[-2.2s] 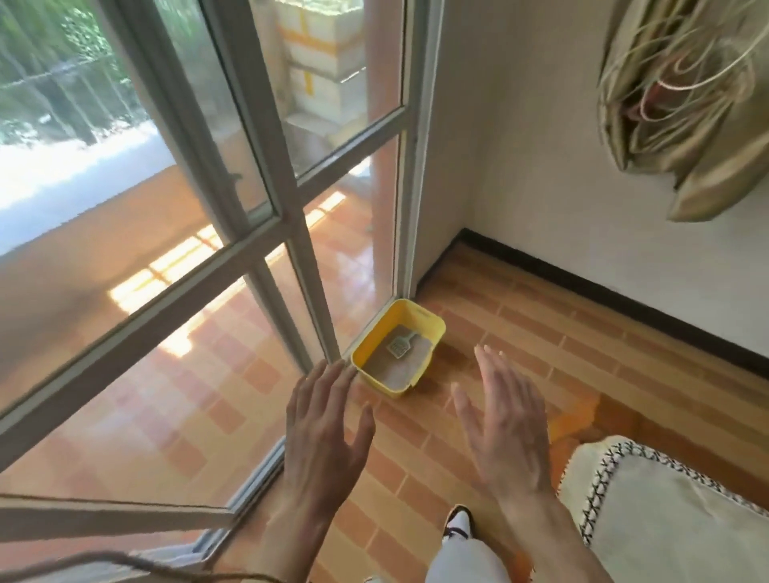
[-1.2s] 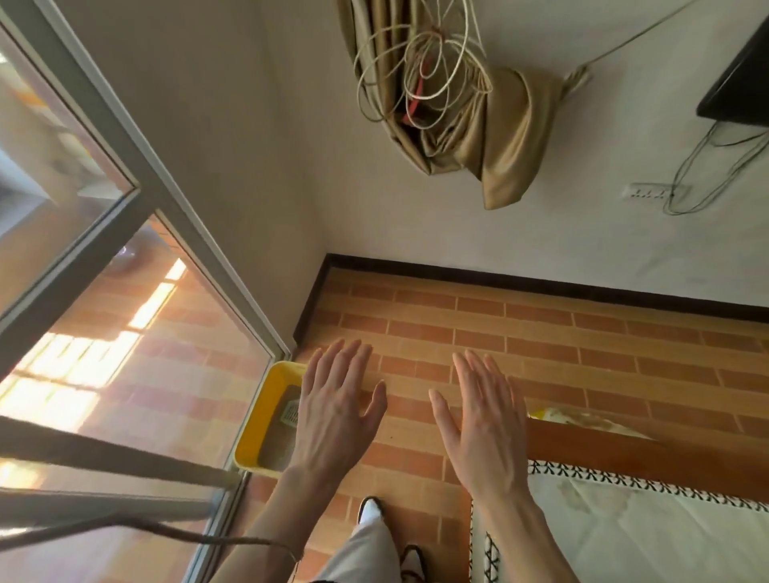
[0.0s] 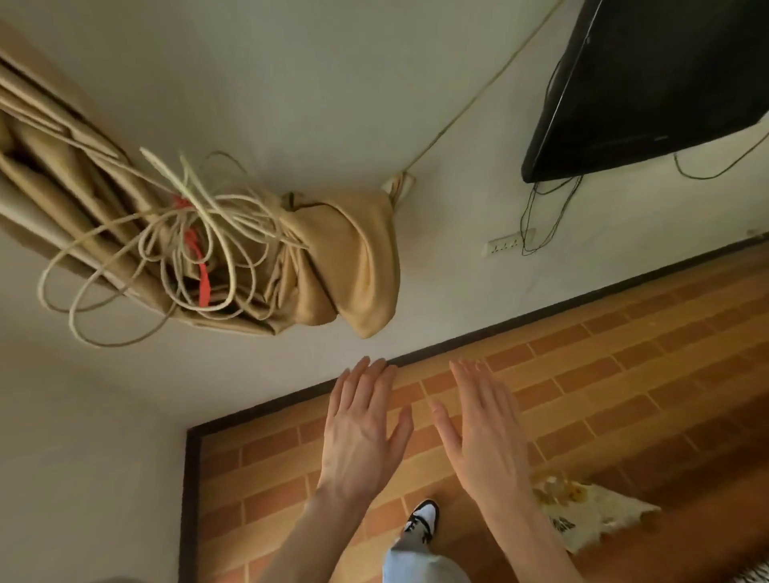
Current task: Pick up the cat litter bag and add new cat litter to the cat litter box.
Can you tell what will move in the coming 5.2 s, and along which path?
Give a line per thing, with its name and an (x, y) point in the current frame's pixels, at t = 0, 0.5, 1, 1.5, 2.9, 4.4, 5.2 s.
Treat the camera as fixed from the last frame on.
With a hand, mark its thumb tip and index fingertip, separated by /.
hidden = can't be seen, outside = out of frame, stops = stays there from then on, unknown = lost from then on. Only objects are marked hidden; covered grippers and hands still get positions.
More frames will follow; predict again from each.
white and yellow cat litter bag: (586, 511) (586, 511) (586, 511) (586, 511) (586, 511) (546, 495) (467, 537)
left hand: (403, 404)/(391, 369) (484, 298)/(479, 278) (608, 284)/(612, 278) (660, 325)/(681, 322) (611, 481)/(629, 496) (569, 468)/(568, 467) (492, 494)/(490, 493)
right hand: (434, 402)/(457, 367) (511, 305)/(536, 290) (622, 312)/(658, 320) (679, 350)/(719, 378) (611, 489)/(615, 518) (535, 479)/(549, 499) (479, 520)/(475, 507)

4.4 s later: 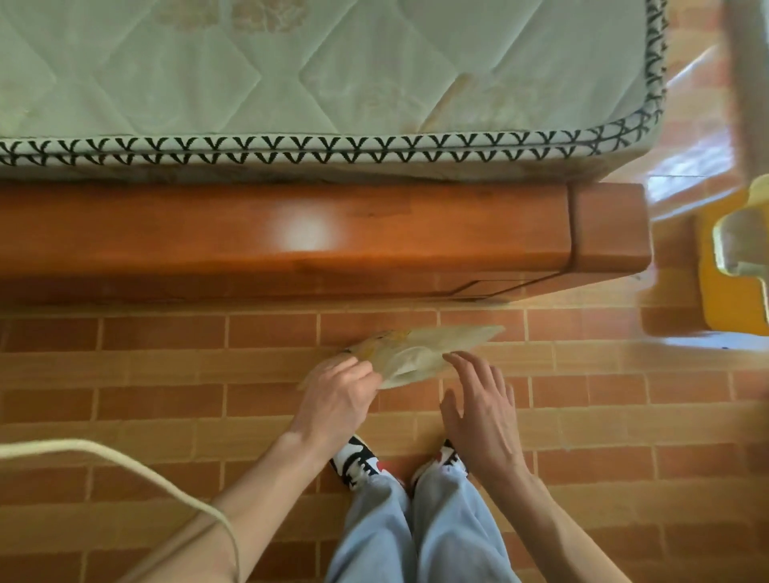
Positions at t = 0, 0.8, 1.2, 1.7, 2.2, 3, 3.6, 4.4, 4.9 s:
white and yellow cat litter bag: (406, 357) (608, 352) (747, 362) outside outside outside outside outside outside
left hand: (366, 387)/(371, 390) (567, 405)/(573, 408) (691, 407)/(708, 396) outside outside/(764, 315) outside outside outside outside/(757, 322)
right hand: (452, 395)/(446, 359) (597, 373)/(617, 397) (752, 372)/(749, 401) outside outside outside outside outside outside

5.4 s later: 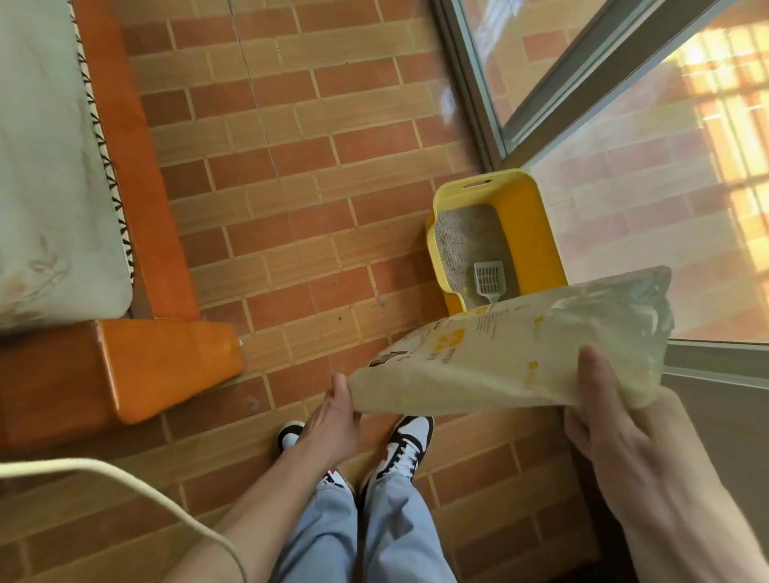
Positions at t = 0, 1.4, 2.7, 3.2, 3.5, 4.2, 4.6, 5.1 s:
white and yellow cat litter bag: (511, 351) (436, 302) (459, 312) (454, 305) (452, 287) (460, 298) (469, 308) (473, 277)
left hand: (351, 418)/(349, 385) (337, 337)/(325, 325) (327, 339)/(330, 308) (329, 335)/(332, 303) (323, 311)/(330, 271) (325, 323)/(336, 284) (339, 333)/(342, 303) (351, 302)/(354, 270)
right hand: (601, 345)/(552, 385) (545, 265)/(531, 287) (579, 305)/(565, 328) (575, 296)/(562, 316) (567, 289)/(554, 307) (575, 296)/(560, 317) (587, 301)/(571, 326) (595, 261)/(582, 289)

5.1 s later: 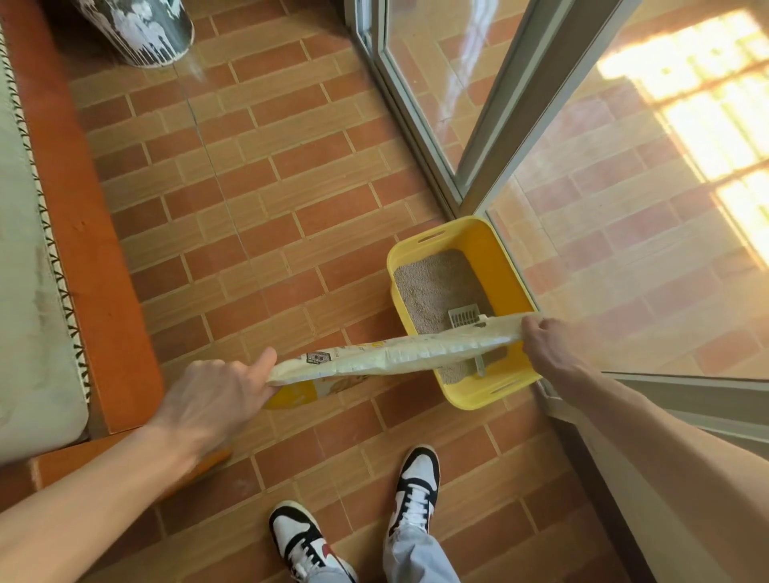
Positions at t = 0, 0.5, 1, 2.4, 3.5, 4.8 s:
white and yellow cat litter bag: (394, 357) (407, 323) (437, 357) (369, 295) (444, 338) (420, 309)
left hand: (268, 405)/(257, 379) (292, 363)/(273, 356) (322, 396)/(307, 380) (271, 328)/(248, 331) (343, 353)/(328, 339) (314, 356)/(294, 344)
right hand: (527, 316)/(523, 345) (538, 266)/(530, 291) (571, 318)/(566, 343) (498, 220)/(492, 244) (578, 302)/(576, 324) (555, 262)/(546, 280)

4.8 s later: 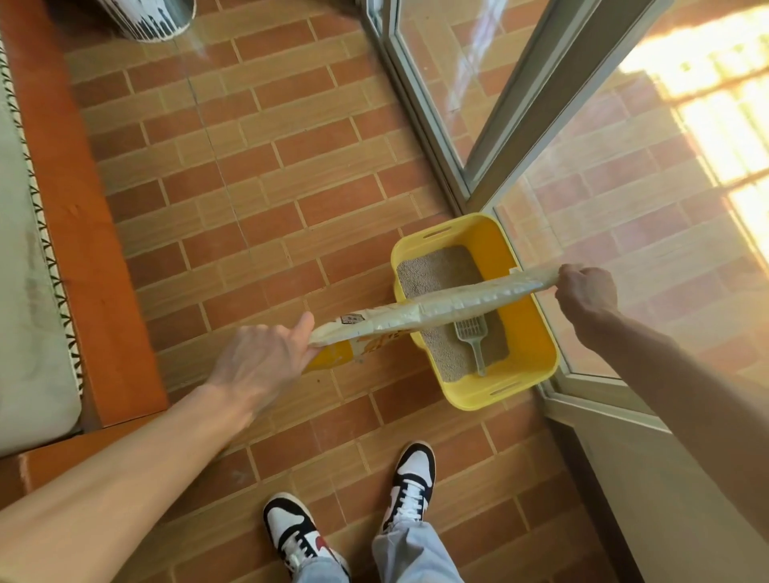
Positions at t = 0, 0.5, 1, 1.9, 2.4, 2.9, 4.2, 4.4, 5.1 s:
white and yellow cat litter bag: (427, 313) (404, 356) (396, 319) (412, 380) (407, 402) (407, 422) (338, 427) (335, 426) outside
left hand: (315, 358)/(295, 346) (290, 390)/(275, 377) (268, 393)/(258, 378) (297, 418)/(293, 401) (284, 480)/(299, 449) (298, 475)/(310, 454) (317, 502)/(316, 488) (311, 504)/(308, 498) outside
right hand: (567, 268)/(557, 286) (547, 302)/(537, 322) (530, 259)/(519, 288) (536, 327)/(526, 352) (480, 377)/(477, 426) (445, 428)/(436, 472) (383, 421)/(356, 371) (375, 418)/(360, 399) outside

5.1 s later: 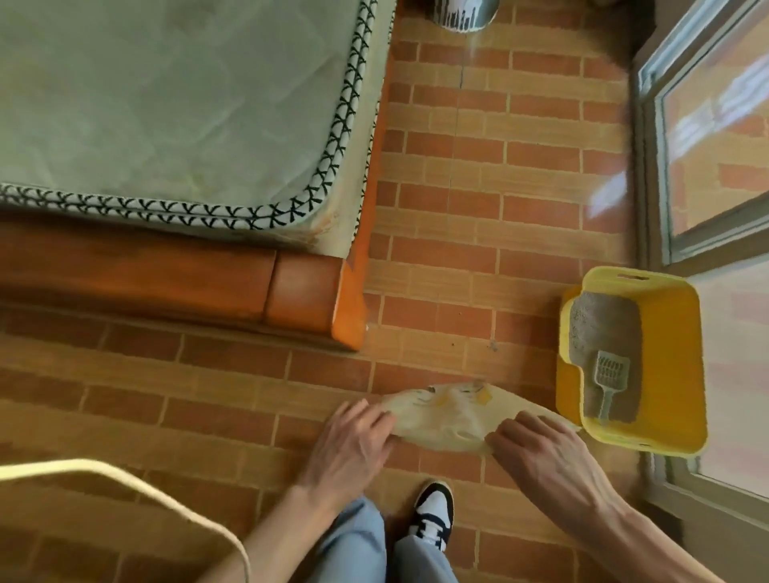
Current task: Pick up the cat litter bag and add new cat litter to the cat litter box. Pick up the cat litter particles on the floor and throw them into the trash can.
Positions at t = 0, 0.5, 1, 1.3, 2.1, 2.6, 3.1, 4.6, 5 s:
white and yellow cat litter bag: (454, 417) (384, 430) (287, 408) (250, 391) (224, 380) (227, 376) (223, 358) (182, 320) (182, 320)
left hand: (396, 453)/(401, 434) (210, 474)/(215, 472) outside/(1, 468) outside outside (4, 353)/(4, 353) (6, 312)/(27, 299) unknown
right hand: (500, 467)/(496, 452) (332, 482)/(323, 483) (124, 471)/(105, 474) (57, 416)/(60, 426) (53, 382)/(37, 382) (82, 348)/(86, 351) (92, 340)/(81, 326) unknown

